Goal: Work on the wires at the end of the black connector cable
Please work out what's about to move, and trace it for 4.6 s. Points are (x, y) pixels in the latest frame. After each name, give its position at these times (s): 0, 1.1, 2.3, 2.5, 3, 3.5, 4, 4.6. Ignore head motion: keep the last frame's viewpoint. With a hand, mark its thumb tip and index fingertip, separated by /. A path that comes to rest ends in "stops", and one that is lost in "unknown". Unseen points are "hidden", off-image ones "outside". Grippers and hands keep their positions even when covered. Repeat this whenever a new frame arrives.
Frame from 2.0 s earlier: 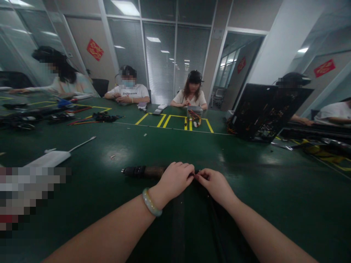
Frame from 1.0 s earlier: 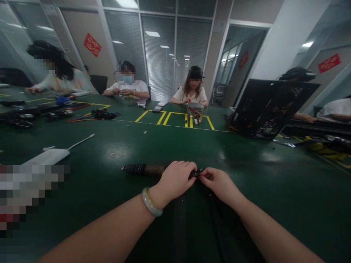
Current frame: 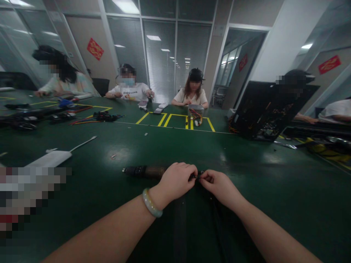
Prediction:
right hand: (201, 181)/(200, 182) (201, 180)/(199, 180) (201, 180)/(199, 180) (201, 179)/(199, 180) (201, 180)/(199, 181) (201, 180)/(199, 181) (198, 178)/(197, 179) (195, 174)/(194, 176)

